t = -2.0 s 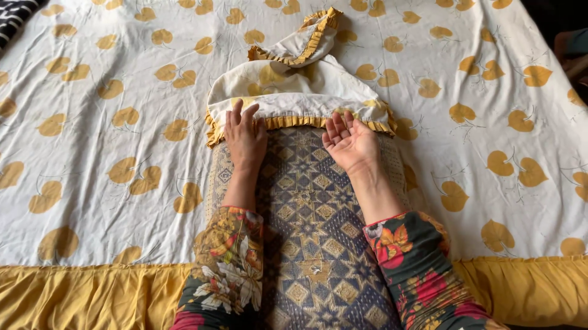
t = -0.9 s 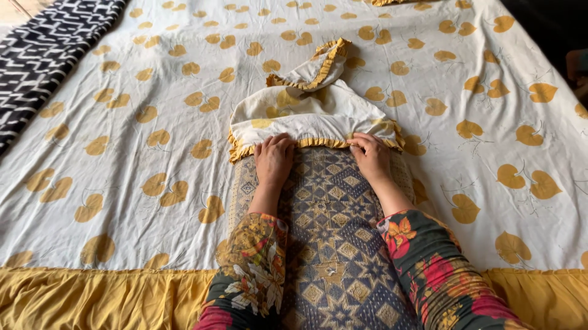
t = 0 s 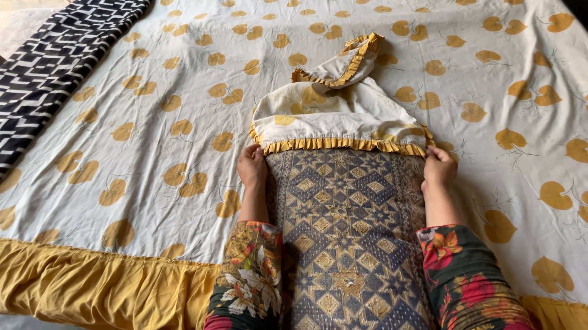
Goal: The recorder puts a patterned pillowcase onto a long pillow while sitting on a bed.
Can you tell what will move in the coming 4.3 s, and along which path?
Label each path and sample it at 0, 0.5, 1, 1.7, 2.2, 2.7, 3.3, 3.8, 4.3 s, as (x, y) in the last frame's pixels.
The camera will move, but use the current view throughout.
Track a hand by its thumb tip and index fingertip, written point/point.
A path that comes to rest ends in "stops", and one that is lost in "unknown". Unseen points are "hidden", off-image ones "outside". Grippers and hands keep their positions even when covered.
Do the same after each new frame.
left hand: (259, 149)/(256, 147) (251, 160)/(253, 153) (297, 156)/(299, 147) (292, 154)/(295, 152) (314, 155)/(315, 145) (310, 155)/(312, 152) (279, 152)/(281, 146) (276, 156)/(278, 149) (257, 134)/(249, 135)
right hand: (428, 151)/(430, 146) (432, 163)/(433, 160) (394, 157)/(394, 147) (397, 158)/(396, 154) (372, 155)/(371, 143) (375, 152)/(375, 154) (398, 156)/(390, 149) (397, 160)/(390, 153) (425, 143)/(425, 138)

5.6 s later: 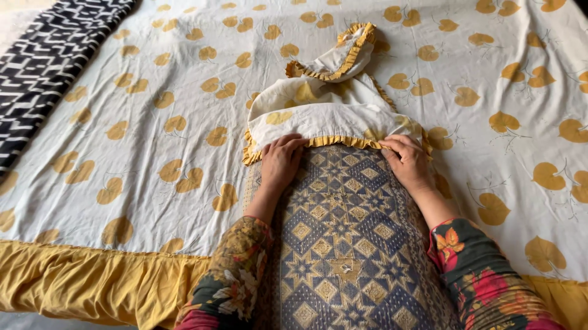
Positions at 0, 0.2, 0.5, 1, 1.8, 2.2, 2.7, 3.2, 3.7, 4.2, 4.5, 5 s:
white pillowcase with yellow leaves and ruffle: (331, 103) (333, 104) (334, 109) (335, 107) (336, 104) (335, 109) (333, 103) (333, 103) (341, 87) (279, 75) (325, 98) (317, 111)
long blue and beige patterned pillow: (344, 233) (344, 234) (348, 238) (349, 240) (350, 237) (349, 238) (344, 235) (342, 247) (264, 300) outside (390, 295) (401, 296)
left hand: (300, 148)/(305, 140) (299, 149)/(305, 143) (296, 157)/(301, 148) (266, 155)/(267, 148) (250, 149)/(243, 145) (252, 159)/(252, 153) (249, 170)/(243, 168) (252, 199)/(252, 203) (208, 94)/(215, 80) (336, 113)/(334, 96) (295, 140)/(288, 121) (279, 184)/(280, 185)
right hand: (382, 148)/(382, 139) (383, 152)/(382, 143) (390, 155)/(387, 147) (413, 153)/(414, 148) (434, 150)/(437, 148) (432, 159)/(432, 154) (426, 180)/(443, 169) (408, 213)/(427, 178) (372, 207)/(378, 167) (366, 190)/(355, 181) (534, 181)/(492, 177) (483, 234)/(474, 205)

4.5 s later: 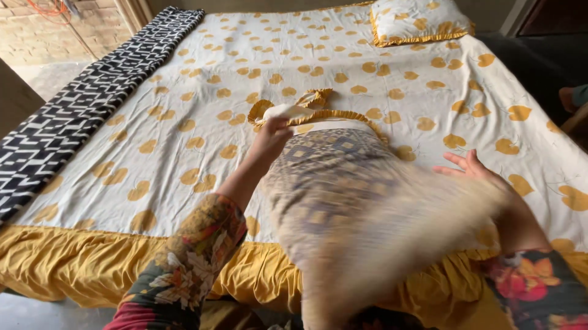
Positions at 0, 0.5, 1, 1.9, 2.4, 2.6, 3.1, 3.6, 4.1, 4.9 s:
white pillowcase with yellow leaves and ruffle: (314, 112) (309, 123) (309, 120) (308, 111) (304, 109) (309, 102) (309, 126) (318, 116) (306, 137) (307, 100)
long blue and beige patterned pillow: (358, 211) (369, 226) (330, 215) (289, 140) (285, 135) (295, 140) (321, 157) (332, 141) (332, 141) (323, 163)
left hand: (293, 133)/(288, 122) (279, 174)/(279, 181) (266, 180)/(245, 167) (293, 177)/(281, 163) (290, 175)/(281, 161) (285, 175)/(279, 163) (350, 106)/(337, 97) (265, 100)/(271, 98) (273, 160)/(269, 164) (275, 149)/(271, 141)
right hand: (460, 157)/(438, 162) (434, 201)/(430, 188) (395, 199)/(393, 175) (273, 116)/(267, 101) (301, 94)/(300, 92) (332, 83)/(329, 82) (328, 177)/(324, 166) (339, 156)/(332, 149) (372, 130)/(363, 132) (329, 136)/(328, 127)

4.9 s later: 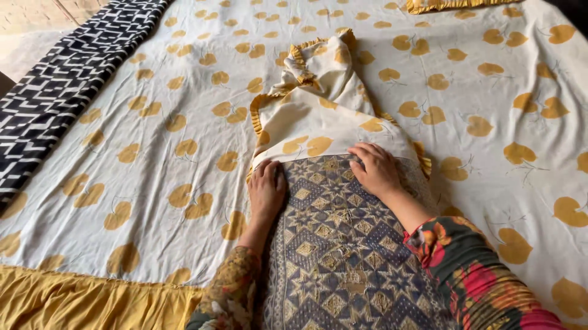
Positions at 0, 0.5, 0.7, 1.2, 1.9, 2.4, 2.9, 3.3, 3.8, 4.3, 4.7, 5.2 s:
white pillowcase with yellow leaves and ruffle: (326, 112) (328, 106) (328, 107) (320, 103) (322, 105) (325, 106) (323, 112) (319, 112) (320, 111) (331, 105) (339, 103) (336, 104)
left hand: (281, 173)/(277, 162) (251, 172)/(252, 172) (253, 168)/(259, 177) (244, 144)/(246, 152) (248, 135)/(264, 144) (241, 141)/(237, 137) (255, 175)/(261, 179) (244, 179)/(251, 183) (288, 156)/(283, 143) (328, 166)/(322, 153) (321, 159)/(320, 152) (318, 156)/(317, 155)
right hand: (352, 161)/(352, 148) (355, 149)/(357, 146) (357, 150)/(359, 148) (365, 147)/(368, 146) (373, 149)/(376, 149) (370, 151)/(374, 150) (263, 195)/(257, 174) (271, 205)/(264, 185) (347, 177)/(348, 161) (374, 163)/(374, 154) (405, 155)/(402, 146) (401, 154)/(400, 152)

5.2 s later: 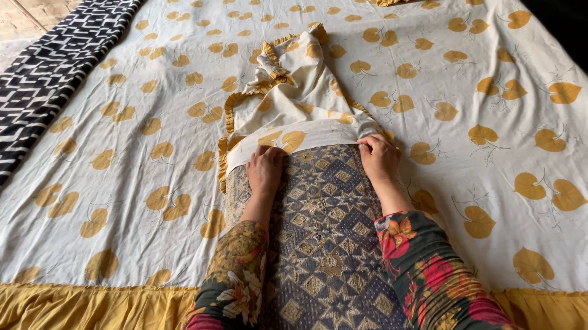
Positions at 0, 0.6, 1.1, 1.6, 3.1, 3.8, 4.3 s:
long blue and beige patterned pillow: (322, 233) (324, 234) (324, 233) (323, 232) (331, 237) (332, 233) (338, 239)
left hand: (282, 154)/(281, 153) (284, 153)/(280, 153) (284, 152)/(283, 152) (279, 156)/(279, 153) (238, 164)/(232, 163) (239, 172)/(236, 173) (230, 171)/(222, 171)
right hand: (361, 144)/(360, 141) (361, 146)/(360, 142) (358, 146)/(356, 144) (362, 147)/(360, 145) (386, 147)/(386, 145) (387, 149)/(387, 148) (402, 145)/(404, 141)

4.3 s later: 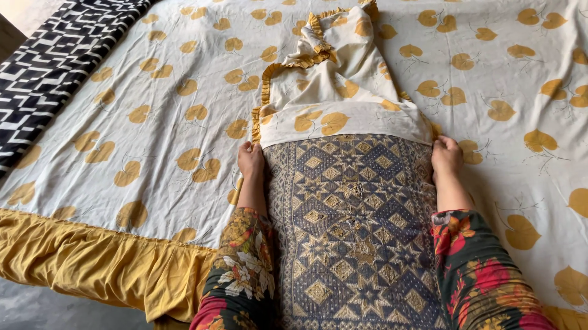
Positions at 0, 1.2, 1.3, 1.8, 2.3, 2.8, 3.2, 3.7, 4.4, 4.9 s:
left hand: (256, 143)/(247, 142) (275, 143)/(276, 140) (276, 143)/(276, 141) (277, 148)/(278, 144) (297, 141)/(298, 140) (293, 140)/(293, 140) (296, 141)/(293, 138) (309, 136)/(309, 136) (272, 146)/(272, 141) (265, 149)/(266, 147)
right hand: (437, 139)/(440, 136) (412, 138)/(412, 135) (411, 138)/(412, 135) (413, 134)/(412, 134) (393, 134)/(394, 132) (392, 135)/(393, 136) (392, 134)/(395, 133) (382, 133)/(385, 135) (412, 140)/(406, 135) (412, 143)/(407, 139)

